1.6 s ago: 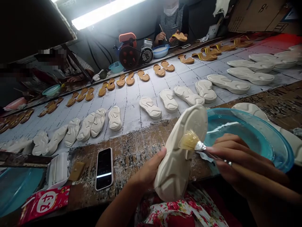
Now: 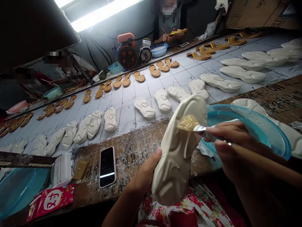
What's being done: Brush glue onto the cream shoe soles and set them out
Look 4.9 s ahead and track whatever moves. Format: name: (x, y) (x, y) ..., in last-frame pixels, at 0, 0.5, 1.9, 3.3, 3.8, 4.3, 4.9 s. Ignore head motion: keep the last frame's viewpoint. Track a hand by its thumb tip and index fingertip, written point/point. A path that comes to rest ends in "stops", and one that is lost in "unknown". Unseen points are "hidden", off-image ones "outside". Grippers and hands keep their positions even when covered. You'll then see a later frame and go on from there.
wooden-handled glue brush: (229, 144) (226, 182) (249, 127) (210, 189) (194, 201) (217, 192) (214, 181)
cream shoe sole: (179, 150) (172, 145) (159, 157) (171, 135) (153, 139) (160, 143) (158, 144)
left hand: (161, 146)/(182, 156) (155, 141)/(173, 142) (150, 142)/(170, 141) (168, 136)/(175, 129) (138, 128)/(159, 121) (159, 131)/(170, 122) (157, 129)/(174, 121)
right hand: (216, 145)/(208, 136) (216, 173)/(208, 172) (224, 133)/(225, 136) (200, 183)/(192, 182) (188, 192)/(178, 190) (221, 194)/(210, 192) (210, 189)/(203, 187)

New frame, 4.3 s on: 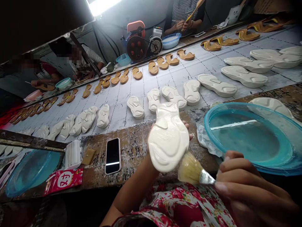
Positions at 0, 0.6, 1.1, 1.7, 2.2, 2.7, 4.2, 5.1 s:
wooden-handled glue brush: (226, 189) (224, 178) (228, 163) (200, 182) (250, 152) (299, 131) (236, 169) (181, 208)
cream shoe sole: (168, 137) (167, 137) (168, 135) (156, 128) (95, 120) stops
cream shoe sole: (154, 99) (154, 99) (154, 99) (154, 99) (154, 99) (153, 98) (179, 153) (157, 145)
left hand: (166, 126)/(178, 117) (164, 123)/(184, 116) (148, 121)/(173, 114) (144, 123)/(164, 117) (125, 112)/(128, 111) (148, 98)/(148, 99) (169, 160)/(181, 164) (152, 141)/(171, 145)
right hand: (230, 192)/(219, 188) (219, 186)/(211, 183) (203, 160)/(198, 156) (185, 167)/(180, 166) (239, 143)/(238, 144) (245, 128)/(244, 135) (229, 167)/(217, 164) (182, 207)/(177, 203)

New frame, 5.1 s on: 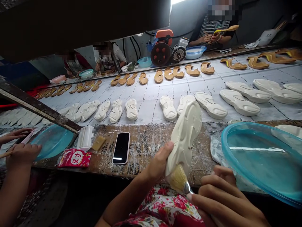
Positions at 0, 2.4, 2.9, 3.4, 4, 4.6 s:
wooden-handled glue brush: (201, 205) hidden hidden hidden outside (271, 192)
cream shoe sole: (183, 142) (172, 139) (169, 141) (170, 143) (184, 151) (221, 149)
left hand: (172, 139)/(188, 148) (160, 135)/(172, 128) (156, 135)/(170, 132) (158, 133)/(174, 132) (174, 137)/(192, 144) (201, 137)/(225, 150)

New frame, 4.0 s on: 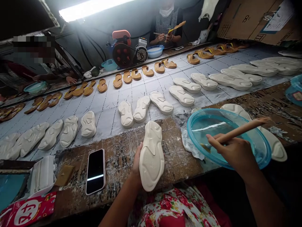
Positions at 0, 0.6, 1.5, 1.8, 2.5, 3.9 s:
wooden-handled glue brush: (234, 134) (209, 182) (191, 200) (189, 200) (215, 176) (258, 137)
cream shoe sole: (151, 156) (174, 150) (154, 137) (150, 141) (159, 145) (82, 126)
cream shoe sole: (141, 108) (141, 108) (141, 108) (141, 108) (141, 108) (130, 112)
left hand: (144, 142)/(162, 143) (161, 139)/(183, 144) (150, 135)/(160, 133) (132, 133)/(147, 124) (141, 132)/(165, 125) (128, 108)/(128, 110)
right hand: (208, 137)/(212, 142) (195, 176)/(188, 175) (209, 220)/(200, 198) (205, 220)/(197, 201) (212, 223)/(198, 198) (227, 131)/(226, 137)

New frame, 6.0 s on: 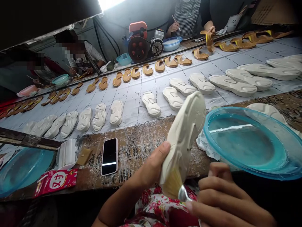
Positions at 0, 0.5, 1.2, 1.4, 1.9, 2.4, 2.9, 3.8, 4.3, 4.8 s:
wooden-handled glue brush: (193, 211) (241, 172) (239, 195) (222, 202) (195, 199) (282, 143) (237, 171) (196, 199) (219, 197) (218, 188)
cream shoe sole: (183, 142) (185, 153) (171, 140) (165, 134) (164, 134) (162, 145) (175, 140) (167, 128) (169, 143) (167, 137)
left hand: (170, 141)/(189, 155) (165, 147)/(186, 159) (155, 135)/(176, 134) (150, 131)/(172, 128) (152, 129)/(168, 127) (152, 135)/(169, 134) (165, 129)/(185, 133) (162, 128)/(175, 128) (163, 128)/(186, 128) (148, 126)/(176, 120)
right hand: (205, 216)/(191, 205) (221, 162)/(212, 149) (226, 187)/(214, 186) (210, 189)/(201, 187) (195, 184)/(180, 177) (243, 139)/(243, 145) (229, 162)/(220, 161) (196, 195)/(186, 192) (214, 195)/(205, 193) (204, 177)/(198, 174)

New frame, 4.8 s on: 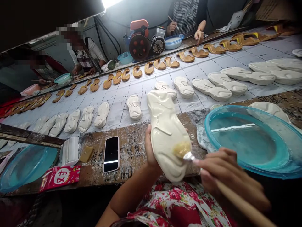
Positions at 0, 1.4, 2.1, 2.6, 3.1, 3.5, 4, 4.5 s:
wooden-handled glue brush: (219, 185) hidden hidden outside (280, 140) (246, 139) (241, 148) (216, 176)
cream shoe sole: (168, 135) (106, 111) stops
cream shoe sole: hidden (150, 102) (167, 138) (167, 138) (178, 134) (188, 140) (178, 132) (176, 120)
left hand: (149, 124)/(177, 119) (155, 101)/(149, 99) (162, 142)/(171, 136) (158, 134)/(173, 134) (166, 129)/(182, 134) (167, 135)/(183, 143) (176, 139)/(183, 151) (171, 128)/(184, 133)

